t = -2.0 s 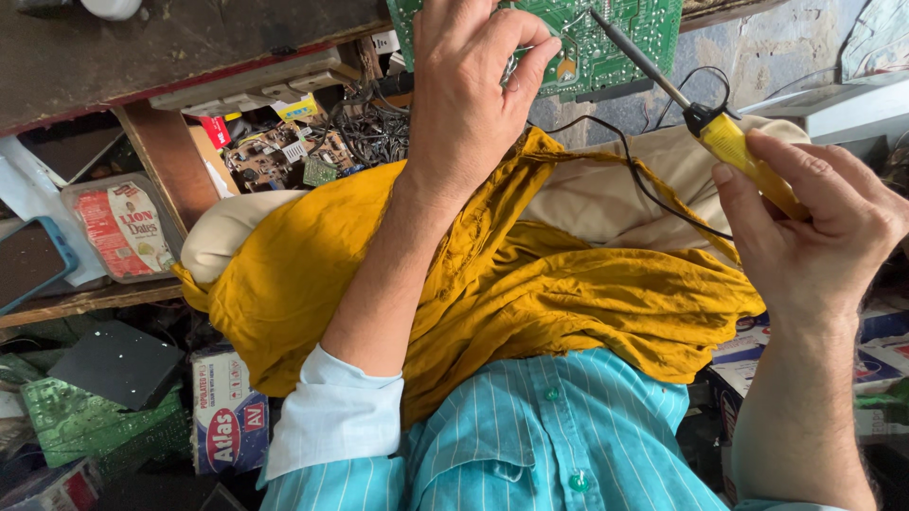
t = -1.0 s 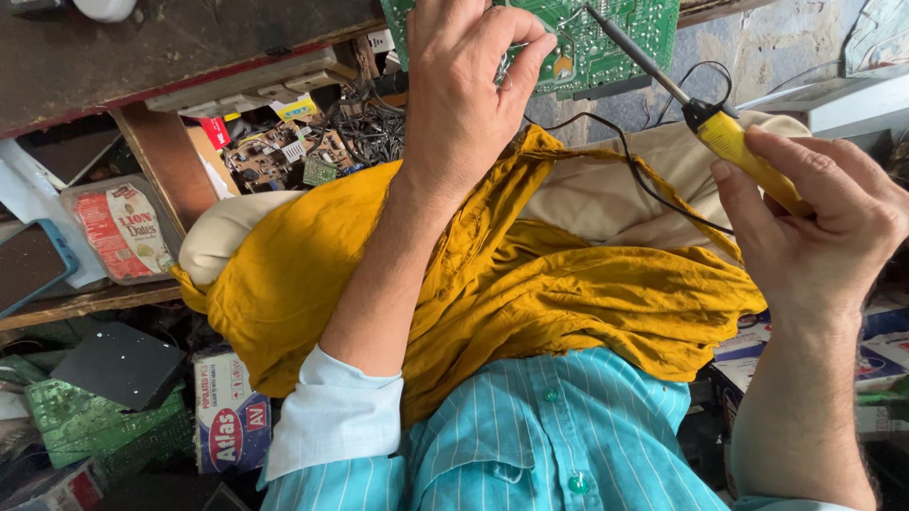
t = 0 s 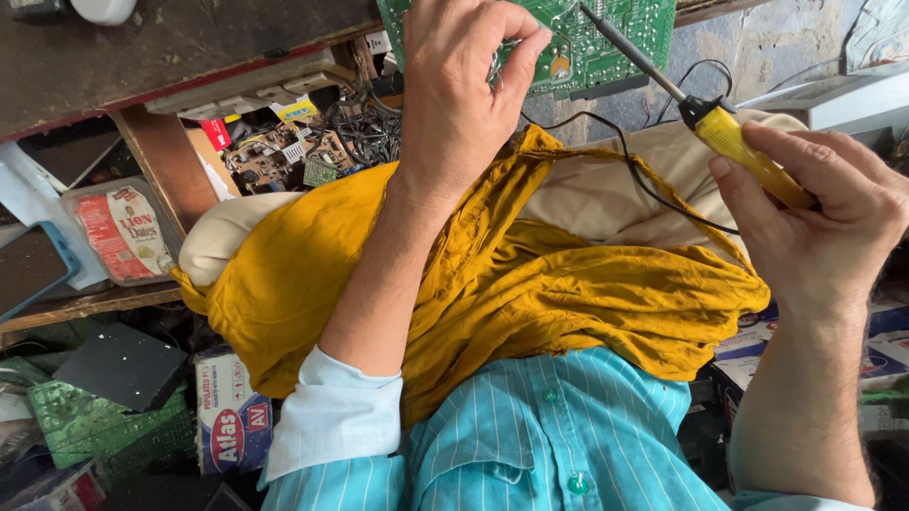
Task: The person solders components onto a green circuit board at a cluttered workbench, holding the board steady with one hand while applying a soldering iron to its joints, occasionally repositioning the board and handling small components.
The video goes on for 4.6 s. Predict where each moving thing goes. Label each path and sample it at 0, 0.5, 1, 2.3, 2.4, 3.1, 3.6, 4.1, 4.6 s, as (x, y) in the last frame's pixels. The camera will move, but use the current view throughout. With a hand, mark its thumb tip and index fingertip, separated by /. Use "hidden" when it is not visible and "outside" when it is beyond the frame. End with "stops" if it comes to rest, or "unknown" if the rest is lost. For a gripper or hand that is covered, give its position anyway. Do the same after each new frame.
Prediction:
yellow soldering iron: (719, 131) (740, 156) (715, 168) (708, 155) (741, 147) (705, 167) (704, 163) (702, 160) (810, 142)
coil of solder wire: (497, 67) (492, 69) (499, 66) (517, 71) (516, 73) (510, 80) stops
left hand: (546, 32)/(520, 41) (538, 35)/(514, 41) (537, 43)/(512, 45) (553, 35)/outside (552, 35)/outside (548, 54)/(530, 52) (542, 50)/outside (542, 47)/outside (551, 49)/(544, 16)
right hand: (729, 165)/(753, 136) (739, 184)/(769, 162) (713, 195)/(745, 174) (717, 186)/(750, 159) (735, 185)/(771, 157) (709, 195)/(740, 172) (708, 191)/(740, 159) (708, 189)/(740, 157) (796, 200)/(834, 168)

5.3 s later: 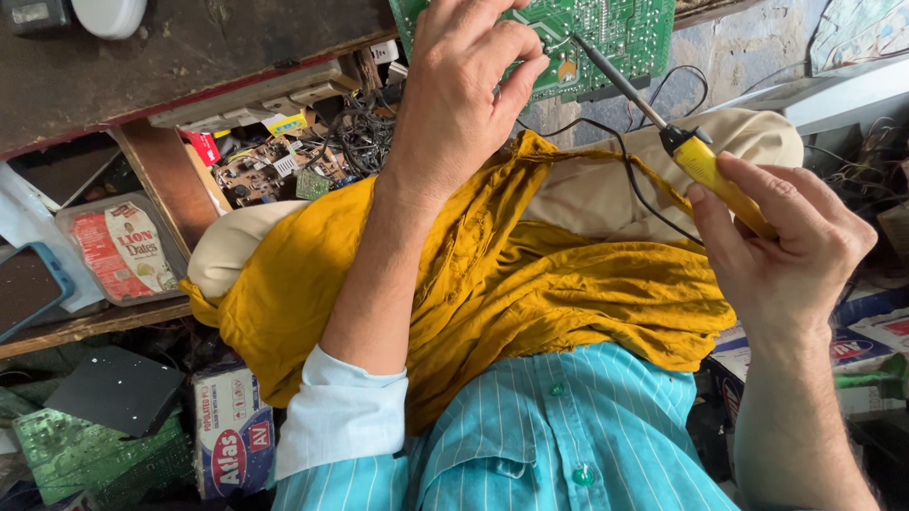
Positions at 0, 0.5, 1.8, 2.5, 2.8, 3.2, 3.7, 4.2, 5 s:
yellow soldering iron: (695, 159) (695, 160) (698, 163) (661, 197) (666, 180) (666, 176) (676, 171) (692, 160) (710, 158)
coil of solder wire: (501, 84) (501, 82) (496, 82) (460, 100) (467, 101) (480, 97) (484, 97) (489, 92) (499, 85)
left hand: (545, 60)/(521, 59) (542, 58)/(518, 55) (539, 58)/(518, 56) (504, 77)/(480, 76) (513, 83)/(488, 80) (523, 76)/(496, 76) (528, 79)/(502, 76) (532, 68)/(504, 65) (542, 62)/(512, 67)
right hand: (704, 187)/(729, 160) (701, 189)/(731, 161) (709, 193)/(735, 167) (670, 225)/(694, 198) (672, 207)/(695, 177) (672, 204)/(696, 179) (684, 196)/(707, 171) (703, 185)/(724, 161) (722, 194)/(745, 164)

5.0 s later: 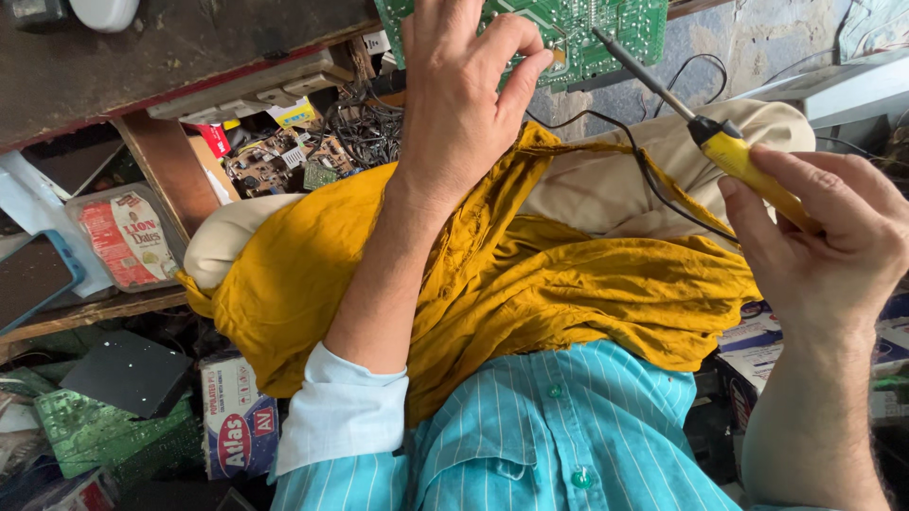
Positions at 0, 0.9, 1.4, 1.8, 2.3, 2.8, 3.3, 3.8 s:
yellow soldering iron: (726, 152) (716, 150) (757, 132) (805, 92) (721, 34) (737, 34) (731, 39) (742, 40)
coil of solder wire: (506, 75) (512, 75) (499, 68) (424, 82) (374, 142) (410, 158) (349, 121) (384, 122)
left hand: (551, 51)/(519, 57) (559, 48)/(528, 56) (545, 31)/(520, 36) (464, 31)/(449, 34) (393, 92)/(387, 88) (392, 77)/(392, 78) (372, 47)/(374, 50) (410, 81)/(403, 89)
right hand: (736, 189)/(762, 158) (726, 177)/(748, 152) (757, 179)/(790, 150) (785, 125)/(802, 108) (723, 60)/(702, 61) (741, 64)/(717, 67) (731, 78)/(710, 75) (739, 70)/(714, 68)

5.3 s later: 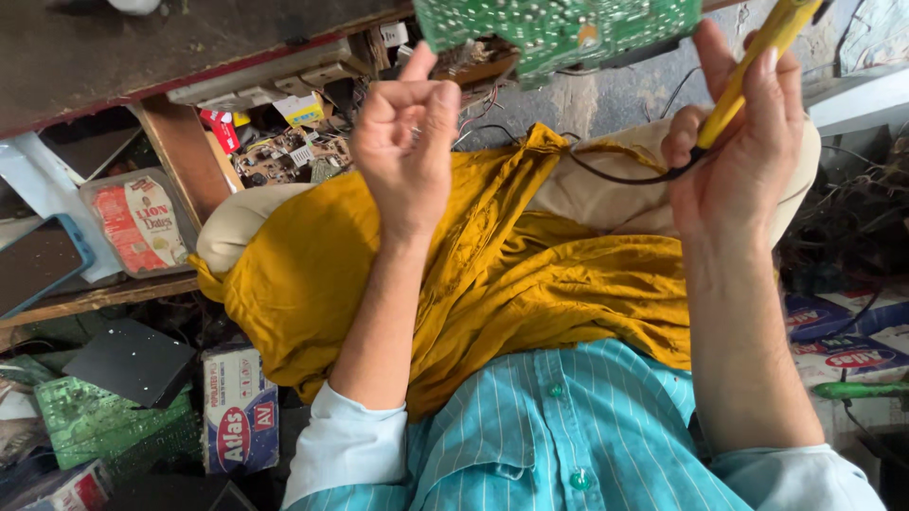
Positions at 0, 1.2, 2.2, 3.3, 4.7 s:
yellow soldering iron: (778, 31) (727, 53) (789, 112) (592, 233) (551, 215)
green circuit board: (560, 20) (532, 7) (516, 16) stops
coil of solder wire: (413, 135) (385, 106) (532, 51) (549, 65) (555, 53)
left hand: (447, 89)/(436, 99) (418, 55)/(407, 62) (538, 52)/(525, 43) (545, 62)/(536, 53) (549, 54)/(536, 46)
right hand: (772, 60)/(747, 55) (718, 82)/(705, 80) (786, 150)/(820, 120) (579, 260)/(607, 234) (542, 242)/(562, 222)

